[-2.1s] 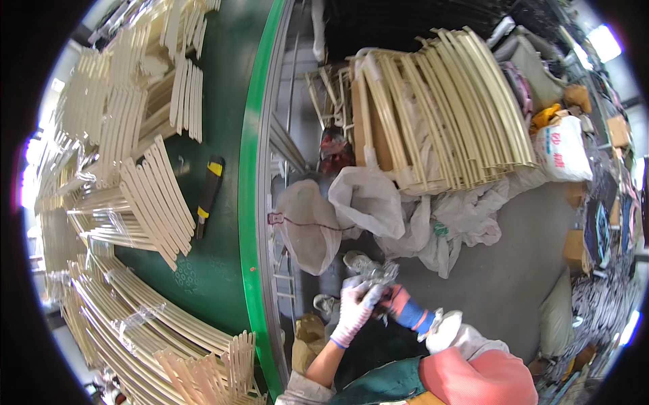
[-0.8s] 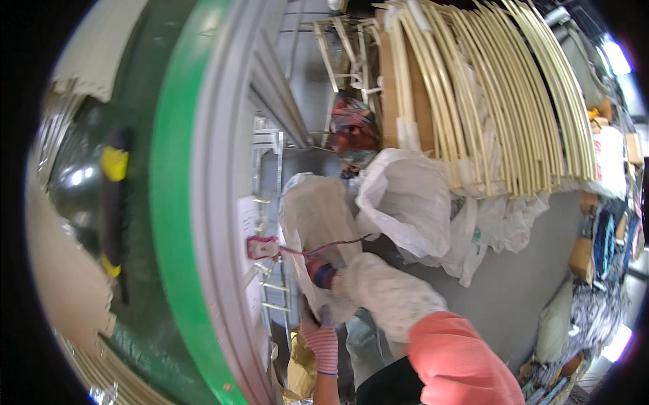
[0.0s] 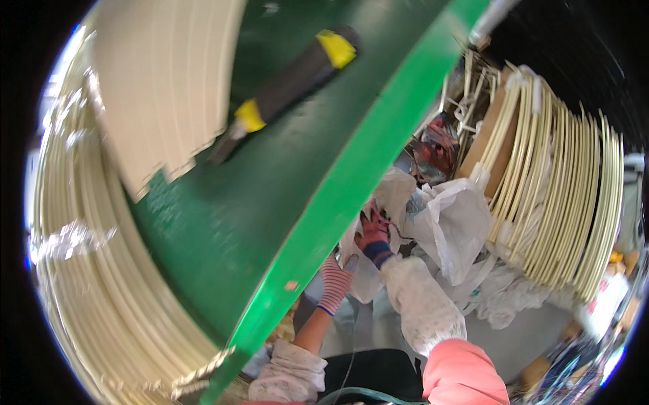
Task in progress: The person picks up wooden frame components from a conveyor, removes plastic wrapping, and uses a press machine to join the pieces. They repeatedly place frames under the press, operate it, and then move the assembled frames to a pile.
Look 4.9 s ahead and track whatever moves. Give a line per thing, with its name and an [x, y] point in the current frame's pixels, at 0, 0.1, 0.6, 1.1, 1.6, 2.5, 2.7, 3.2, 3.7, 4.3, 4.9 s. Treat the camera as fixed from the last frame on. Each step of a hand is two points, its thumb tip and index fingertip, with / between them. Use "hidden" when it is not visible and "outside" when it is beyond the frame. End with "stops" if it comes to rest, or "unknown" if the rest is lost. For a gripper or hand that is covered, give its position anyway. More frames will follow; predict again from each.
cream two-rail frame with flat end bars: hidden hidden hidden hidden [74, 319] hidden hidden hidden outside outside outside
cream two-rail frame with flat end bars: hidden hidden hidden hidden [70, 296] hidden hidden outside outside outside outside
left hand: [350, 258]/[337, 245] [345, 278]/[328, 262] outside/[376, 401] outside outside unknown
right hand: [357, 235]/[361, 213] [369, 252]/[369, 235] [362, 220]/[361, 213] [254, 377]/[244, 377] [153, 362]/[127, 345] unknown

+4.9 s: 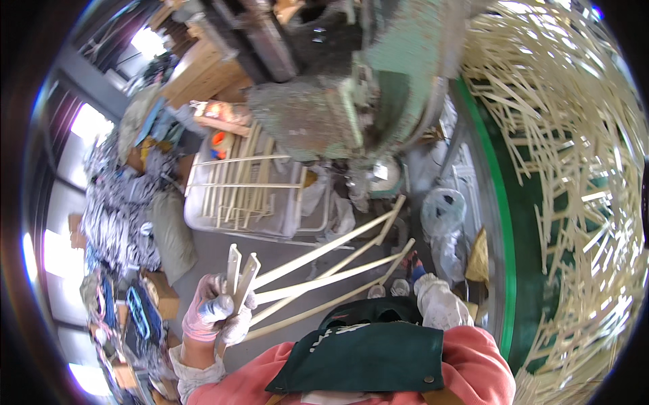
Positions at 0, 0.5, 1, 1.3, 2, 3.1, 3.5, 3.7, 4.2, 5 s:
cream two-rail frame with flat end bars: [299, 273] [288, 248] [323, 251] [350, 226] [347, 215] [332, 240] [334, 237] [332, 237] [330, 227] [325, 219]
cream two-rail frame with flat end bars: [330, 289] [408, 295] [467, 265] [384, 221] [378, 227] [374, 226] [386, 219] [379, 218] [372, 223] [362, 218]
left hand: [224, 304]/[245, 304] [266, 251]/[282, 249] [327, 230]/[330, 227] [359, 197]/[348, 197] [358, 188]/[349, 189] [339, 222]/[348, 216] [340, 221]/[343, 201] [339, 221]/[340, 196] [345, 211]/[350, 187] [332, 214]/[341, 206]
right hand: [407, 260]/[410, 260] [568, 282]/[566, 275] [539, 245]/[537, 224] [380, 218]/[377, 208] [383, 173]/[382, 169] [395, 172]/[395, 169] [392, 179]/[390, 175] [381, 180]/[377, 175] [380, 192]/[379, 183] [378, 209]/[376, 199]

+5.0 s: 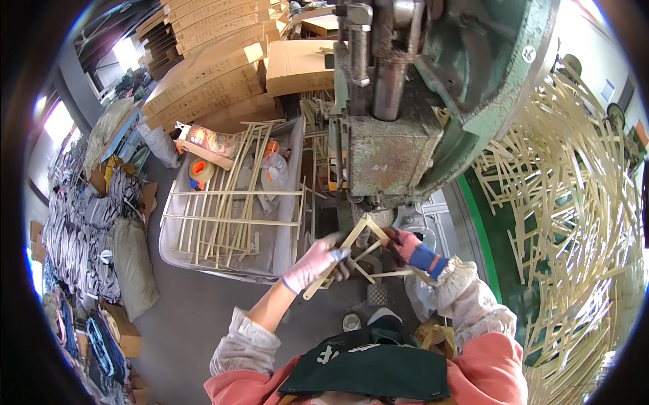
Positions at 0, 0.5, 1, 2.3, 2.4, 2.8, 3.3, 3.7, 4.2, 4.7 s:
cream two-rail frame with flat end bars: [340, 255] [342, 246] [342, 240] [336, 377] [346, 369] [353, 284] [358, 263] [345, 275] [354, 270] [359, 270]
cream two-rail frame with flat end bars: [393, 249] [390, 243] [394, 241] [392, 388] [387, 376] [388, 277] [388, 262] [383, 264] [391, 256] [394, 261]
left hand: [349, 249]/[353, 242] [339, 254]/[340, 262] [338, 251]/[339, 257] [305, 358]/[314, 345] [364, 358]/[362, 346] [361, 243]/[361, 254] [374, 226]/[368, 240] [365, 246]/[363, 251] [360, 235]/[360, 222] [363, 232]/[361, 219]
right hand: [384, 244]/[379, 235] [398, 245]/[397, 256] [394, 239]/[400, 257] [383, 351]/[378, 343] [384, 332]/[376, 326] [399, 263]/[394, 256] [396, 239]/[394, 243] [377, 210]/[378, 208] [377, 207]/[373, 207] [364, 217]/[360, 216]

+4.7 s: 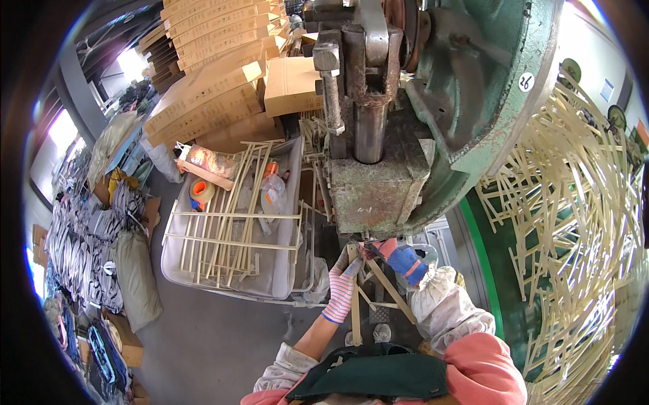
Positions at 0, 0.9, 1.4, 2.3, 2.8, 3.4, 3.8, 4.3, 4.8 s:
cream two-rail frame with flat end bars: [355, 296] [346, 293] [343, 292] [334, 288] [336, 289] [339, 281] [333, 274] [331, 274] [321, 308]
cream two-rail frame with flat end bars: [389, 287] [390, 288] [385, 290] [377, 294] [376, 297] [384, 278] [393, 273] [396, 267] [405, 310]
left hand: [358, 258]/[357, 246] [359, 252]/[363, 245] [358, 254]/[363, 248] [360, 254]/[365, 248] [362, 258]/[366, 253] [334, 292]/[338, 297] [326, 284]/[329, 291] [326, 281]/[326, 289] [297, 317]/[293, 307]
right hand: [362, 240]/[359, 238] [375, 237]/[371, 240] [368, 249]/[368, 248] [363, 251]/[365, 252] [369, 262]/[369, 245] [392, 291]/[385, 284] [399, 278]/[396, 273] [405, 271]/[402, 273] [432, 312]/[433, 299]

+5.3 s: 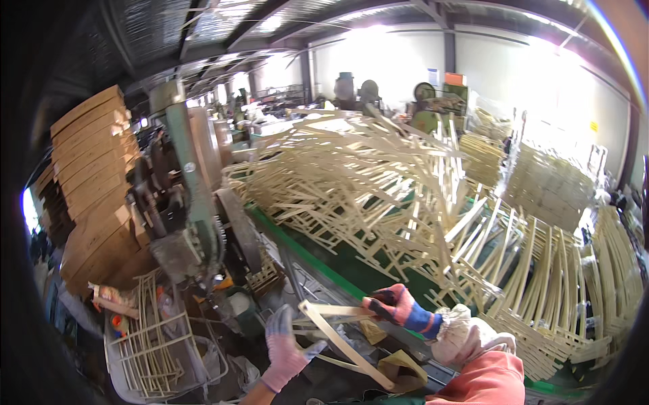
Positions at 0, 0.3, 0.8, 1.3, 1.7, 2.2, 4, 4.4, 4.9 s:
cream two-rail frame with flat end bars: [345, 346] [419, 321] [402, 263] [422, 116] [398, 115] hidden hidden hidden hidden
cream two-rail frame with flat end bars: [343, 314] [412, 325] [396, 269] [419, 119] [396, 120] hidden hidden hidden hidden
cream two-rail frame with flat end bars: hidden hidden hidden hidden hidden hidden [404, 300] [282, 331] [260, 366]
cream two-rail frame with flat end bars: hidden hidden hidden hidden hidden hidden [417, 292] [293, 326] [268, 365]
left hand: [321, 340]/[290, 313] [397, 325]/[389, 318] [474, 305]/[472, 302] [416, 295]/[418, 284] [390, 282]/[389, 277] [429, 316]/[432, 310] [373, 302]/[369, 281] [276, 327]/[274, 315] [248, 336]/[276, 352]
right hand: [366, 305]/[365, 311] [481, 338]/[476, 300] [488, 333]/[490, 315] [444, 147]/[442, 149] [412, 123]/[413, 117] [405, 233]/[415, 205] [507, 231]/[511, 219] [280, 323]/[279, 321] [271, 374]/[262, 371]

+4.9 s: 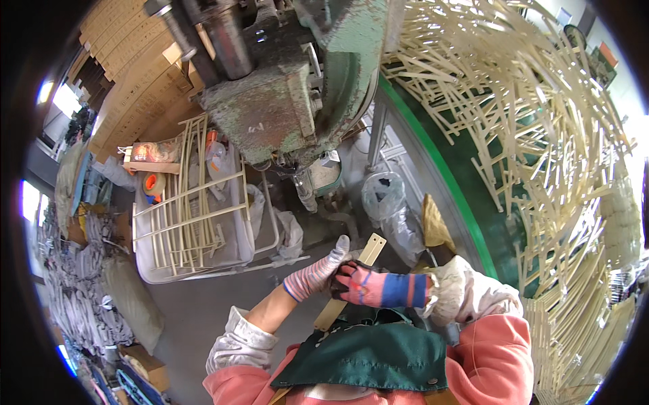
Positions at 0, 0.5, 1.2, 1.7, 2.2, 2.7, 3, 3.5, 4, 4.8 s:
cream two-rail frame with flat end bars: [345, 283] [282, 289] [281, 280] [301, 219] [301, 215] [297, 236] [296, 238] [294, 231] [286, 228] [282, 216]
cream two-rail frame with flat end bars: [352, 280] [295, 310] [450, 226] [333, 200] [337, 217] [335, 216] [332, 219] [345, 207] [332, 201] [328, 200]
left hand: [342, 242]/[366, 263] [216, 357]/[221, 340] [277, 261]/[283, 254] [304, 188]/[289, 192] [309, 191]/[294, 193] [294, 212]/[292, 200] [300, 216]/[300, 199] [305, 207]/[300, 182] [296, 219]/[297, 201] [283, 225]/[287, 228]
right hand: [356, 298]/[344, 291] [364, 258]/[362, 258] [586, 174]/[582, 167] [336, 206]/[332, 203] [336, 182]/[337, 183] [323, 176]/[324, 176] [313, 175]/[311, 177] [318, 174]/[307, 167] [334, 207]/[333, 203] [343, 197]/[345, 205]

